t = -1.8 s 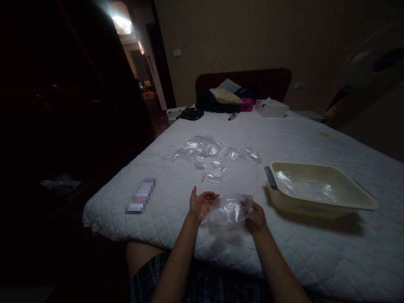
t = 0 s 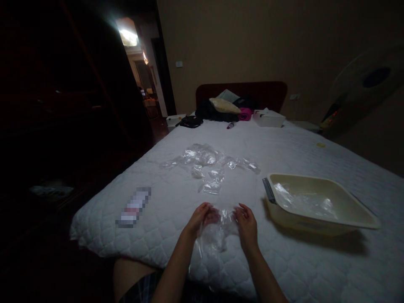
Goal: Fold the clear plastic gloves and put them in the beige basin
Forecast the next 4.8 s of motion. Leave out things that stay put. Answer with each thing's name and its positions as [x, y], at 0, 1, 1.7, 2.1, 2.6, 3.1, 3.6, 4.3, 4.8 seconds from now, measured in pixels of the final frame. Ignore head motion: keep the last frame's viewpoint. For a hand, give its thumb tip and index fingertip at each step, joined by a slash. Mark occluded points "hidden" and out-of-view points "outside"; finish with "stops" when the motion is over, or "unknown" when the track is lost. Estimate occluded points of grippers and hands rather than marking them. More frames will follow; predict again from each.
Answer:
clear plastic glove: [216, 231] [215, 232] [223, 231] [222, 236] [226, 234] stops
right hand: [237, 210]/[240, 205] [222, 226]/[216, 221] [263, 230]/[261, 223] [232, 230]/[229, 226] [245, 248]/[242, 249] [247, 267]/[250, 271] [238, 203]/[238, 204] [237, 205]/[238, 207] [239, 207]/[239, 207]

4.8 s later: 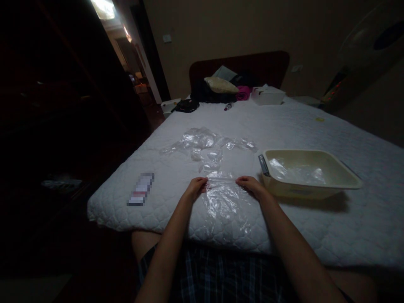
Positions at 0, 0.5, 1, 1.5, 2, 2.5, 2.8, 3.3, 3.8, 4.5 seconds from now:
left hand: [208, 178]/[207, 181] [204, 190]/[201, 188] [205, 195]/[204, 193] [205, 195]/[206, 194] [203, 198]/[203, 198] [203, 198]/[204, 197] [203, 198]/[206, 198] [203, 197]/[206, 197] [203, 198]/[206, 198] [204, 194]/[205, 191]
right hand: [237, 182]/[237, 183] [237, 180]/[238, 179] [220, 195]/[220, 195] [217, 203]/[215, 203] [213, 194]/[211, 194] [213, 191]/[212, 189] [214, 192]/[214, 193] [211, 203]/[210, 200] [205, 230]/[202, 230] [216, 197]/[216, 196]

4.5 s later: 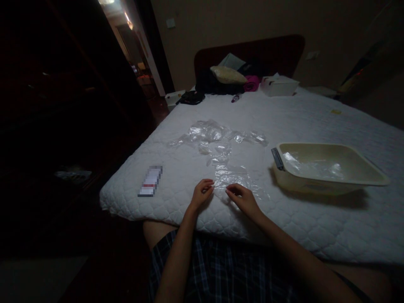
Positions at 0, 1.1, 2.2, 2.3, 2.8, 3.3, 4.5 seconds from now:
left hand: [213, 188]/[215, 184] [221, 201]/[224, 196] [224, 206]/[230, 201] [224, 206]/[230, 201] [224, 206]/[230, 202] [225, 206]/[230, 202] [236, 208]/[242, 203]
right hand: [227, 191]/[226, 190] [235, 186]/[233, 187] [243, 214]/[237, 212] [242, 208]/[237, 205] [233, 183]/[232, 183] [231, 184]/[230, 186] [259, 217]/[252, 214]

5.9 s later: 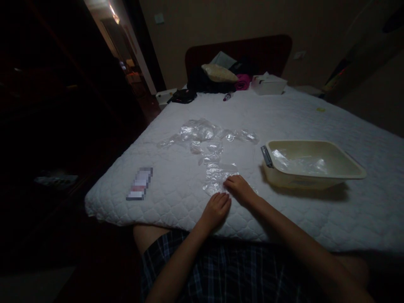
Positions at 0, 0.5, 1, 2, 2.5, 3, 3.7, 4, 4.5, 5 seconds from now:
left hand: [227, 206]/[232, 202] [227, 206]/[232, 202] [227, 206]/[233, 200] [226, 206]/[233, 198] [226, 205]/[233, 198] [205, 186]/[207, 180] [208, 174]/[207, 171] [207, 175]/[206, 173] [207, 174]/[207, 173] [203, 175]/[202, 180]
right hand: [227, 187]/[225, 187] [250, 181]/[249, 178] [255, 190]/[259, 194] [232, 181]/[231, 183] [235, 186]/[233, 184] [245, 173]/[244, 173] [238, 172]/[237, 171] [239, 173]/[238, 171] [241, 174]/[238, 172] [243, 175]/[245, 183]

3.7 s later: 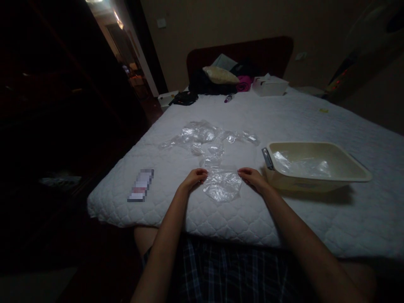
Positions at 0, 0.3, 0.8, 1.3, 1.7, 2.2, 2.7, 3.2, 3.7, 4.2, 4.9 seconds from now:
left hand: [209, 176]/[208, 173] [208, 177]/[207, 175] [207, 176]/[207, 175] [203, 177]/[203, 182] [206, 183]/[205, 187] [210, 185]/[209, 186] stops
right hand: [239, 174]/[238, 173] [239, 175]/[239, 173] [242, 176]/[239, 174] [244, 177]/[246, 185] [240, 183]/[242, 189] [239, 187]/[240, 189] [240, 180]/[240, 187] [239, 183]/[239, 187] [239, 187]/[239, 186] [239, 188]/[239, 186] [243, 188]/[239, 185]

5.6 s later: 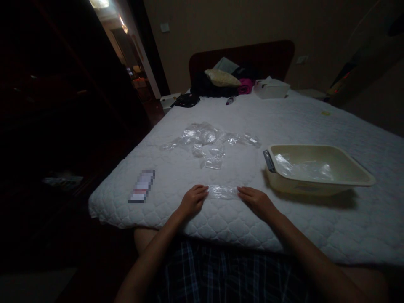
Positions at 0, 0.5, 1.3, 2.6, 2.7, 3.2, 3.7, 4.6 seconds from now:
clear plastic glove: [223, 192] [223, 193] [219, 194] [227, 199] [227, 199] [226, 199] [226, 189] [223, 187]
left hand: [203, 198]/[211, 194] [207, 197]/[210, 190] [205, 201]/[213, 193] [215, 207]/[217, 203] [216, 201]/[217, 199] [219, 202]/[221, 199] [221, 196]/[220, 199] [220, 191]/[219, 196]
right hand: [244, 199]/[236, 195] [249, 198]/[238, 194] [230, 208]/[226, 191] [240, 201]/[234, 198] [239, 203]/[233, 199] [237, 202]/[231, 200] [234, 197]/[234, 194] [232, 195]/[225, 188]

